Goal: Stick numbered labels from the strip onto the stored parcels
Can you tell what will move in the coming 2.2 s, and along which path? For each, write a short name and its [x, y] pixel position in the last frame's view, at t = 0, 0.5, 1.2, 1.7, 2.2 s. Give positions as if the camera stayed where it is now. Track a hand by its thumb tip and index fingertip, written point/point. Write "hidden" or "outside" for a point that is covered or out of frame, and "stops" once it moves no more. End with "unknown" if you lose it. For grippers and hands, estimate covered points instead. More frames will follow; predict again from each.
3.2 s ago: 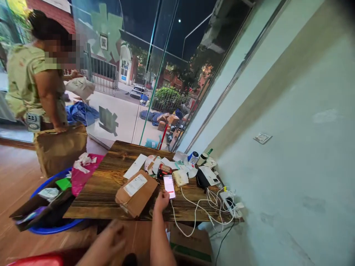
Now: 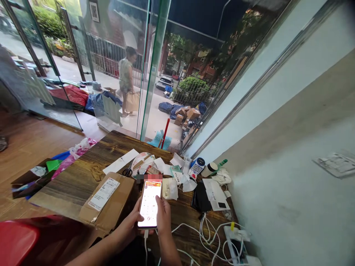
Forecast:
smartphone with white charging cable: [150, 203] [139, 216] [109, 209] [107, 210] [108, 212]
brown cardboard parcel with white shipping label: [108, 201] [112, 202] [119, 196] stops
left hand: [144, 219]/[147, 193] [99, 206]/[98, 200] [98, 218]/[99, 214] [95, 215]/[98, 210] [95, 203]/[101, 201]
right hand: [158, 195]/[153, 196] [150, 202]/[138, 206] [124, 193]/[107, 199] [123, 193]/[106, 198] [114, 205]/[111, 199]

